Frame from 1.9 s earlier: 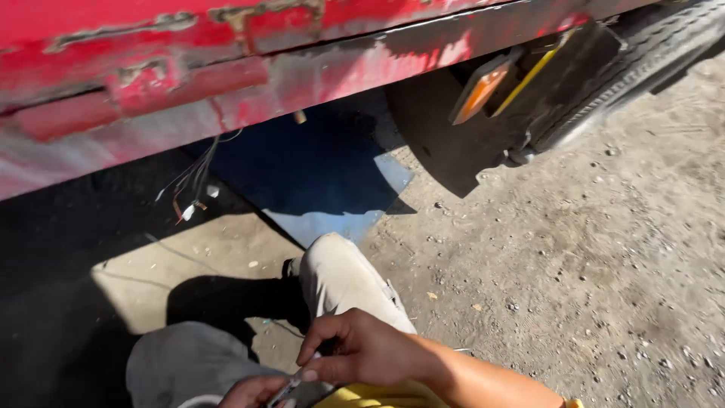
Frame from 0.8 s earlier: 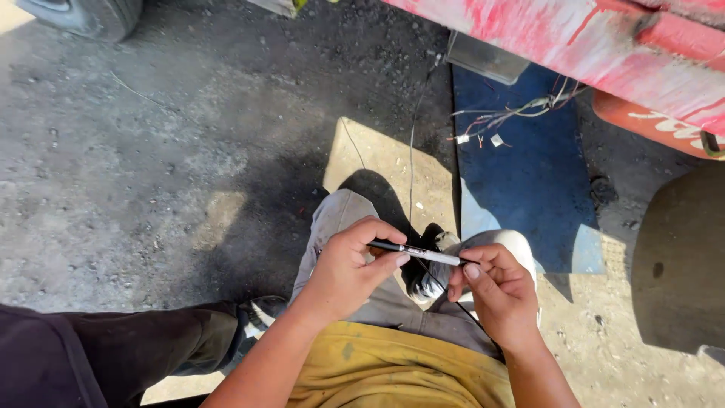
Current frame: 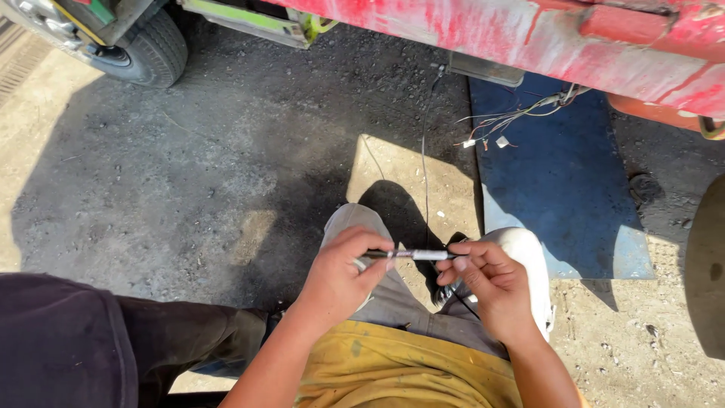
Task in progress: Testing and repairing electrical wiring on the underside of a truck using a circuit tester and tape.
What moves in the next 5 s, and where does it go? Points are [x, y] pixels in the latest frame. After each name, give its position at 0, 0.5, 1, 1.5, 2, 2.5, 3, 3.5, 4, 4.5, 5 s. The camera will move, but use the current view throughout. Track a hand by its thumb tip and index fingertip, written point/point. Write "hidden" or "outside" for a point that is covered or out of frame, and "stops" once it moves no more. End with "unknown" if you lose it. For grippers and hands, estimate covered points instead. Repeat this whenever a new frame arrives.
black and white marker pen: [410, 254] [360, 249] [362, 240] [363, 248] [345, 248] [341, 261] [373, 312] [376, 195] [403, 212] [411, 226] [407, 208]
roll of white masking tape: [365, 299] [365, 299] [365, 299] [365, 299] [365, 299] [348, 294] hidden hidden hidden hidden [339, 327]
left hand: [388, 265]/[390, 250] [353, 264]/[351, 258] [351, 248]/[344, 250] [352, 254]/[346, 252] [338, 257]/[333, 258] [335, 269]/[328, 271] [366, 318]/[358, 315] [383, 200]/[385, 217] [407, 220]/[395, 234] [416, 231]/[394, 244] [409, 218]/[402, 232]
right hand: [460, 266]/[453, 249] [517, 286]/[507, 284] [490, 240]/[497, 225] [493, 239]/[502, 228] [489, 232]/[488, 227] [487, 231]/[485, 223] [502, 233]/[499, 228] [494, 231]/[491, 228] [491, 229]/[488, 227] [495, 229]/[493, 226] [569, 375]/[570, 380]

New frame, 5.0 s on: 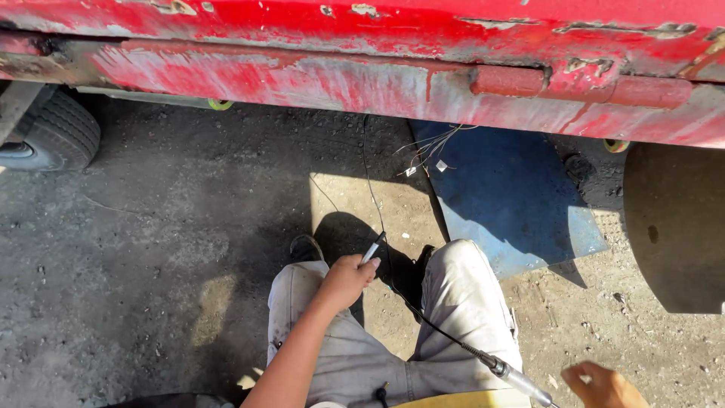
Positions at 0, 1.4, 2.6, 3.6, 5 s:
black and white marker pen: [369, 253] [306, 273] [303, 275] [301, 274] [297, 275]
circuit tester probe with black lead: [521, 382] [400, 243] [397, 231] stops
left hand: [374, 263]/[370, 279] [308, 279]/[299, 285] [305, 279]/[295, 288] [302, 279]/[291, 287] [298, 280]/[288, 286]
right hand: [568, 377]/[570, 381] [423, 200]/[408, 208] [420, 192]/[420, 176] stops

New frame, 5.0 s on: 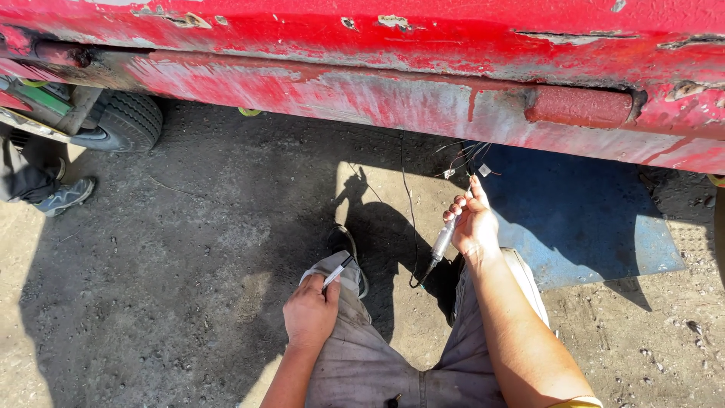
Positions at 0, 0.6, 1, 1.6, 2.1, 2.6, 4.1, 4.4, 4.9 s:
circuit tester probe with black lead: [445, 236] [444, 238] [443, 239] [442, 240] [442, 241] [443, 240] [443, 245] [438, 246] [454, 253]

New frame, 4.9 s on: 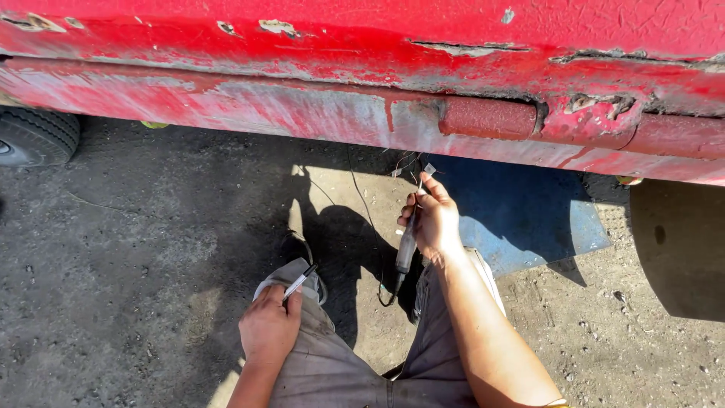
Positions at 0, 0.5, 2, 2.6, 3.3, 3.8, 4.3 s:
circuit tester probe with black lead: [407, 246] [418, 223] [409, 242] [407, 229] [405, 233] [442, 214] [454, 197]
right hand: [421, 194]/[421, 174] [425, 179]/[422, 165] [412, 196]/[410, 176] [403, 188]/[398, 166] [401, 188]/[402, 166] [423, 171]/[420, 174] [426, 168]/[421, 165]

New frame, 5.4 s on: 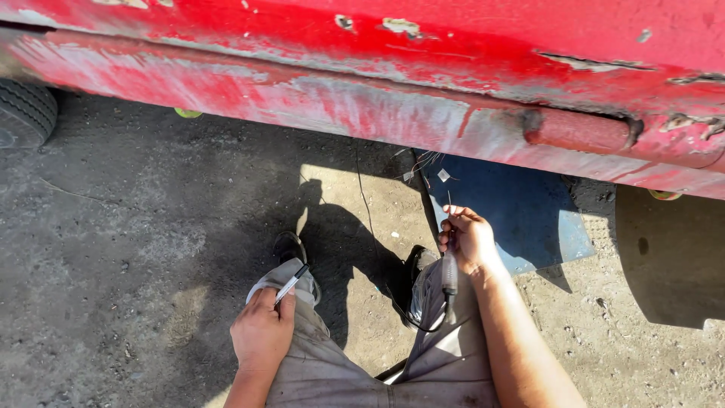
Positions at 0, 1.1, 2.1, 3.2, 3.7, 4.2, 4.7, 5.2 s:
black and white marker pen: [288, 287] [371, 192] [377, 184] [378, 180] [378, 179] [378, 179] [372, 180] [366, 177]
circuit tester probe with black lead: [450, 266] [421, 251] [414, 259] [428, 234] [432, 223] stops
bundle of wires with tape labels: [425, 162] hidden [400, 175] [410, 173] [406, 170] [407, 171] [395, 181] [397, 177]
left hand: [287, 294]/[277, 301] [386, 194]/[389, 193] [391, 187]/[394, 180] [394, 184]/[395, 176] [397, 185]/[397, 175] [398, 183]/[398, 174] [382, 173]/[387, 177] [373, 167]/[380, 166]
right hand: [455, 212]/[446, 208] [429, 207]/[429, 191] [424, 209]/[423, 197] [427, 181]/[426, 182] [422, 173]/[422, 177] [427, 175]/[423, 177] [411, 175]/[409, 191] [413, 179]/[411, 179]

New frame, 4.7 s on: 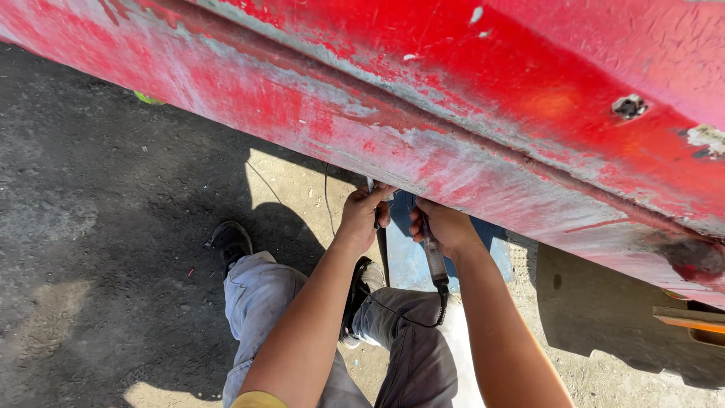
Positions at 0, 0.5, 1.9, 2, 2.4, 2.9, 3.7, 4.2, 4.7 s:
black and white marker pen: [372, 190] [372, 189] [273, 202] [295, 212] [352, 349] [267, 380] outside [68, 383] [210, 321]
circuit tester probe with black lead: [434, 256] [432, 254] [429, 251] [424, 258] [381, 341] [248, 353] outside [35, 361] [171, 295]
bundle of wires with tape labels: [392, 194] [398, 192] [446, 163] stops
left hand: [386, 185]/[389, 190] [383, 180]/[391, 180] [285, 204]/[301, 220] [307, 214]/[310, 242] [365, 387]/[363, 349] [302, 368]/[299, 361] outside/[22, 362] [87, 354]/[110, 348] [227, 319]/[212, 319]
right hand: [419, 197]/[413, 214] [418, 200]/[413, 199] [455, 224]/[447, 225] [459, 226]/[457, 229] [426, 301]/[429, 306] [414, 351]/[421, 306] [378, 373]/[372, 353] [367, 373]/[362, 357] [340, 357]/[335, 347]

